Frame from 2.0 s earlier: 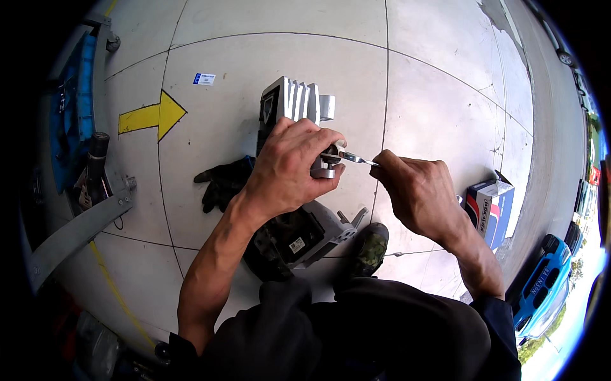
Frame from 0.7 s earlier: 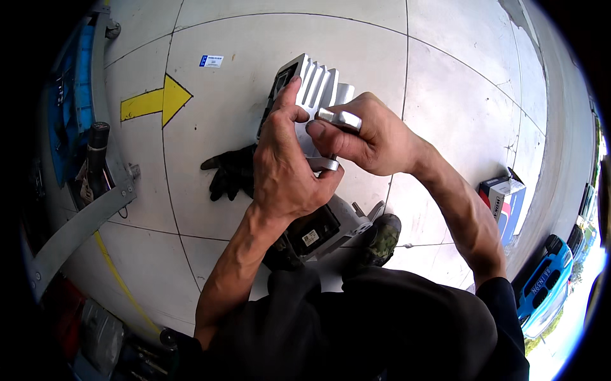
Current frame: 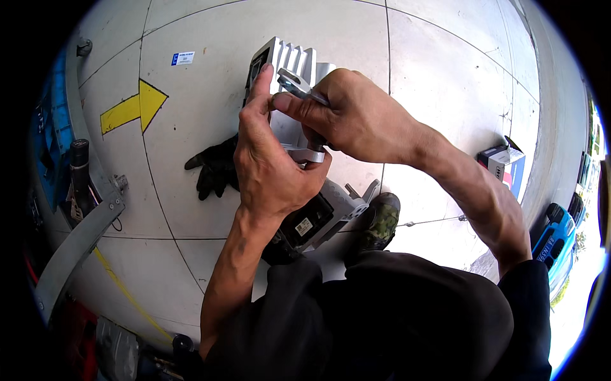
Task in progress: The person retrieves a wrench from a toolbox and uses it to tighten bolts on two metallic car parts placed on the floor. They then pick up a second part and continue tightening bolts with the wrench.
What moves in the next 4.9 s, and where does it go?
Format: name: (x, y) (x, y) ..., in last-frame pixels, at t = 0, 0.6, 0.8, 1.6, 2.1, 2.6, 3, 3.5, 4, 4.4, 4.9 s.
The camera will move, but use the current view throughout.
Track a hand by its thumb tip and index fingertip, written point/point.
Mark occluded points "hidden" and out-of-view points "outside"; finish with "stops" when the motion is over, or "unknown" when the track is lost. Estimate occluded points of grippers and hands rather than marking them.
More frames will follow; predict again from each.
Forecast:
silver combination wrench: (310, 92) (411, 91) (438, 96) (392, 141) (405, 149) (403, 137) (411, 144) (399, 141) (402, 140) (414, 168) (382, 63)
shiny silver ribbed engine mount: (288, 95) (287, 92) (289, 86) (289, 77) (288, 78) (289, 82) (288, 80) (288, 78) (287, 79) (312, 86) (353, 107)
left hand: (318, 144)/(268, 79) (336, 149)/(333, 130) (347, 155)/(336, 118) (356, 153)/(352, 110) (360, 153)/(358, 105) (356, 152)/(349, 95) (359, 153)/(359, 100) (356, 153)/(359, 111) (357, 147)/(357, 105) (359, 154)/(358, 102) (342, 83)/(343, 80)
right hand: (290, 113)/(313, 124) (403, 98)/(398, 106) (450, 91)/(428, 88) (444, 154)/(420, 143) (463, 167)/(438, 158) (458, 149)/(440, 148) (467, 162)/(445, 155) (446, 145)/(431, 142) (455, 147)/(437, 144) (456, 203)/(431, 176) (359, 91)/(358, 56)

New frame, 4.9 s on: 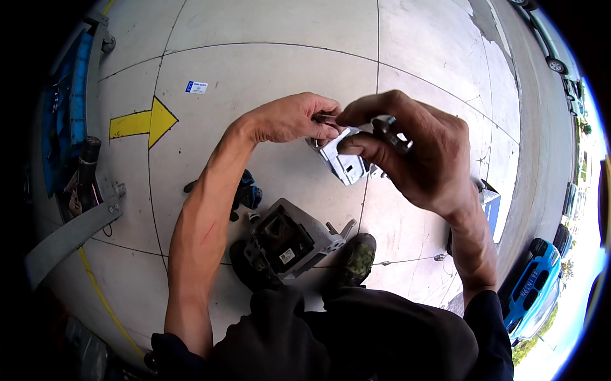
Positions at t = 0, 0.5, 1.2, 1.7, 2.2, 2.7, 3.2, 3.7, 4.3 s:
silver combination wrench: (368, 127) (351, 52) (441, 180) (427, 170) (415, 196) (407, 211) (420, 220) (412, 220) (411, 212)
shiny silver ribbed engine mount: (344, 155) (357, 144) (350, 187) (349, 188) (351, 181) (344, 180) (338, 174) stops
left hand: (337, 134)/(338, 131) (351, 88)/(338, 93) (400, 163)/(397, 157) (402, 179)/(395, 163) (400, 197)/(398, 180) (388, 197)/(390, 190) (384, 206)/(396, 188) (385, 214)/(390, 190) (390, 211)/(393, 194)
right hand: (349, 146)/(351, 120) (335, 33)/(353, 21) (456, 187)/(452, 184) (442, 172)/(443, 175) (419, 199)/(427, 204) (412, 213)/(408, 225) (428, 227)/(429, 229) (419, 234)/(420, 228) (411, 240)/(411, 237)

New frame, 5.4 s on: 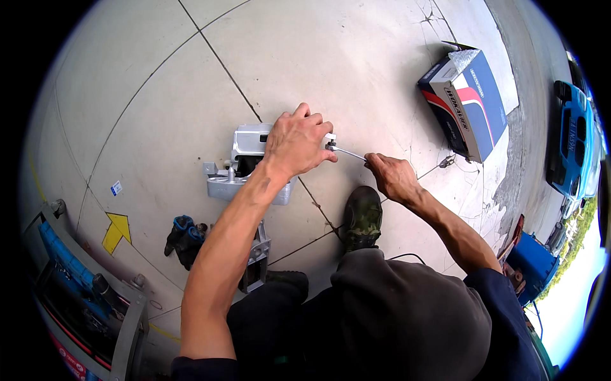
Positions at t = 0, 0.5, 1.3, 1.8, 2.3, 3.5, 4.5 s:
silver combination wrench: (361, 157) (352, 153) (339, 157) (355, 159) (360, 148) (352, 161) (341, 158)
left hand: (333, 159)/(326, 134) (339, 155)/(326, 132) (334, 147)/(324, 135) (335, 155)/(322, 136) (333, 156)/(322, 133) (329, 149)/(326, 135) (326, 140)/(327, 133)
right hand: (371, 168)/(369, 159) (378, 178)/(376, 173) (350, 202)/(356, 206) (386, 192)/(367, 163) (375, 157)/(363, 142) (378, 184)/(364, 153) (363, 186)/(364, 179)

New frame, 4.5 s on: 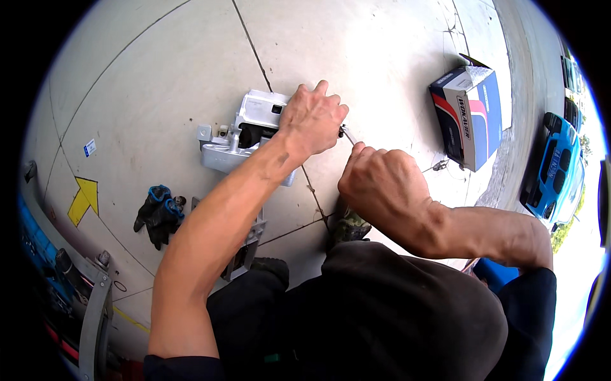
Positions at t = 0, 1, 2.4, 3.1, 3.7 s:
silver combination wrench: (354, 142) (372, 148) (375, 141) (380, 136) (506, 59)
shiny silver ribbed engine mount: (251, 135) (248, 134) (249, 136) (255, 129) (217, 144)
left hand: (330, 123)/(332, 116) (328, 122)/(329, 114) (331, 121)/(326, 111) (336, 114)/(333, 110) (465, 69)/(439, 51)
right hand: (374, 174)/(375, 167) (382, 157)/(375, 144) (395, 161)/(393, 150) (394, 146)/(394, 142) (498, 93)/(491, 95)

